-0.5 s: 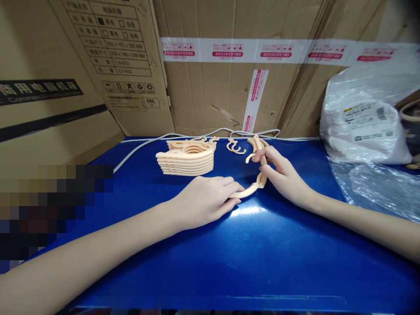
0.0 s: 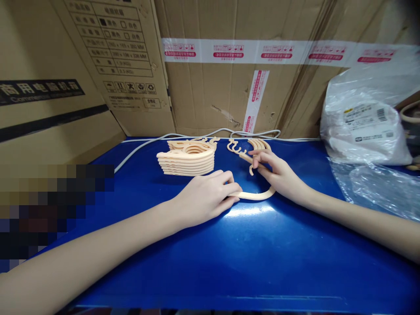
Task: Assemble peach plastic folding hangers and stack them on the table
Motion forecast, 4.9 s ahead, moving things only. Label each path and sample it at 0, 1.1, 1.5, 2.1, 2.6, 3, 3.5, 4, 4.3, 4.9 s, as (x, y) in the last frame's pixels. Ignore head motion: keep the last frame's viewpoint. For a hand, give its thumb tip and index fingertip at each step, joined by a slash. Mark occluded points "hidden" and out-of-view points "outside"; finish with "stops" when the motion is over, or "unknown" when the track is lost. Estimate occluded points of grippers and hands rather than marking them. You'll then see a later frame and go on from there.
peach plastic folding hanger with hook: (266, 186) (266, 178) (267, 179) (260, 192) (249, 188) (251, 173) (266, 167) (265, 164) (260, 164) (264, 163)
small peach hanger end piece: (213, 141) (211, 139) (213, 137) (233, 178) (231, 161) (232, 172) (225, 177) stops
left hand: (237, 198)/(238, 197) (238, 198)/(241, 196) (238, 198)/(241, 196) (235, 172)/(232, 164) (227, 169)/(232, 174) (231, 174)/(227, 184) (226, 180)/(221, 190) (225, 179)/(224, 184) (223, 177)/(222, 181) (229, 183)/(216, 189)
right hand: (259, 168)/(256, 170) (210, 143)/(218, 145) (215, 134)/(222, 139) (234, 186)/(238, 188) (233, 197)/(236, 187) (237, 195)/(240, 193) (237, 189)/(239, 186) (240, 186)/(239, 185) (239, 187)/(233, 184) (242, 184)/(241, 182)

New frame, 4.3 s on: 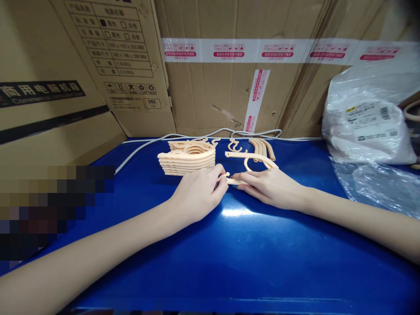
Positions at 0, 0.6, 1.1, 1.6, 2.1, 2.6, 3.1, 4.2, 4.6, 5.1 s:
peach plastic folding hanger with hook: (262, 164) (266, 163) (266, 163) (267, 163) (266, 164) (264, 165) (264, 166) (259, 170) (259, 169) (251, 176)
small peach hanger end piece: (224, 176) (225, 177) (227, 178) (228, 180) (228, 183) (229, 184) (227, 183) hidden hidden hidden
left hand: (225, 178)/(224, 182) (231, 184)/(218, 190) (232, 185)/(220, 185) (237, 185)/(223, 191) (233, 189)/(219, 186) (233, 187)/(218, 185) (232, 188)/(219, 187) (231, 189)/(219, 188) (230, 189)/(217, 191) (233, 197)/(225, 196)
right hand: (241, 188)/(235, 184) (245, 185)/(243, 183) (245, 186)/(243, 183) (246, 188)/(245, 184) (245, 189)/(244, 185) (245, 188)/(242, 186) (243, 189)/(242, 187) (243, 191)/(236, 188) (243, 192)/(235, 189) (243, 194)/(240, 189)

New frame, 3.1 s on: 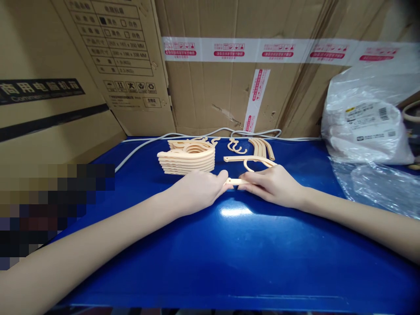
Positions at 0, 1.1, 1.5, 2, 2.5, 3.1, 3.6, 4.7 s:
peach plastic folding hanger with hook: (262, 165) (258, 169) (258, 168) (249, 174) (245, 176) (257, 179) (255, 180) (263, 184)
small peach hanger end piece: (226, 182) hidden hidden hidden hidden hidden hidden (229, 207)
small peach hanger end piece: (214, 142) (214, 142) (214, 142) (214, 142) (214, 142) (214, 142) (215, 141) (251, 159)
left hand: (231, 187)/(218, 186) (230, 187)/(218, 186) (229, 188)/(216, 189) (232, 195)/(224, 195) (227, 193)/(226, 193) (228, 197)/(225, 200) (227, 201)/(227, 201) (221, 194)/(238, 194)
right hand: (242, 187)/(241, 185) (242, 190)/(235, 187) (242, 191)/(234, 188) (241, 193)/(239, 188) (245, 177)/(240, 177) (226, 138)/(219, 135) (219, 138)/(216, 139) (246, 174)/(247, 162)

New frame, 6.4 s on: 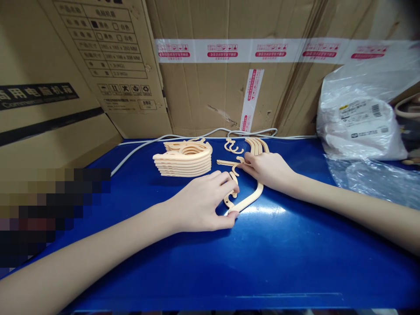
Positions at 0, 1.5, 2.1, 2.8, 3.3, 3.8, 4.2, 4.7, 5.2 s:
peach plastic folding hanger with hook: (256, 188) (247, 181) (246, 184) (226, 210) (215, 193) (213, 203) (214, 204) (229, 194) (229, 177)
small peach hanger end piece: (228, 200) hidden hidden (226, 182) (224, 179) (219, 177) hidden hidden hidden
small peach hanger end piece: (241, 160) (240, 162) (240, 168) (237, 183) (236, 182) (239, 178) (238, 169) (233, 168) (235, 167)
left hand: (235, 213)/(237, 198) (220, 184)/(230, 187) (225, 191)/(228, 192) (224, 191)/(221, 187) (210, 183)/(212, 185) (206, 182)/(216, 176) (213, 181)/(215, 179) (226, 198)/(224, 196) (225, 182)/(222, 182)
right hand: (239, 165)/(248, 162) (236, 166)/(247, 166) (235, 169)/(251, 173) (227, 202)/(247, 208) (232, 190)/(237, 182) (236, 186)/(255, 190) (235, 173)/(243, 174) (233, 170)/(241, 175) (237, 166)/(243, 175)

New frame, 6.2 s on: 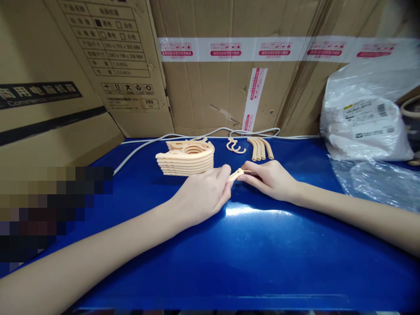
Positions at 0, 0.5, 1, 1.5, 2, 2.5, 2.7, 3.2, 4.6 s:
peach plastic folding hanger with hook: (234, 176) (235, 179) (236, 180) (237, 182) (237, 188) (240, 211) (235, 210) (233, 211) (230, 199)
small peach hanger end piece: (246, 171) (246, 177) (247, 180) (249, 184) (250, 188) (269, 212) (269, 213) (265, 215) (247, 193)
left hand: (230, 182)/(227, 182) (230, 185)/(230, 183) (230, 185)/(228, 187) (231, 188)/(232, 184) (231, 193)/(232, 189) (235, 202)/(241, 200) (231, 198)/(248, 187) (233, 189)/(243, 181) (232, 188)/(236, 183)
right hand: (239, 178)/(243, 178) (242, 183)/(244, 181) (242, 184)/(249, 182) (243, 185)/(252, 187) (242, 191)/(252, 189) (261, 244)/(273, 211) (261, 245)/(268, 212) (261, 237)/(254, 209) (251, 211)/(240, 201)

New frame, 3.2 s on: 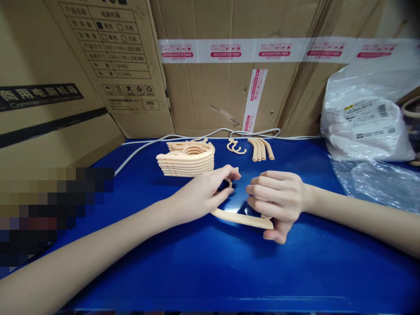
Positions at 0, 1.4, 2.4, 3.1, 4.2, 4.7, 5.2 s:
peach plastic folding hanger with hook: (233, 212) (230, 200) (230, 197) (252, 198) (241, 175) (238, 173) (196, 141)
small peach hanger end piece: (266, 216) (247, 194) (237, 190) hidden hidden hidden hidden
left hand: (233, 190)/(243, 182) (232, 189)/(236, 183) (221, 191)/(238, 192) (243, 211)/(246, 178) (245, 203)/(235, 156) (238, 193)/(237, 155) (196, 153)/(196, 116)
right hand: (262, 238)/(254, 210) (252, 212)/(240, 201) (248, 194)/(252, 188) (251, 180)/(252, 181) (246, 167)/(259, 177) (249, 150)/(249, 176) (238, 195)/(225, 182)

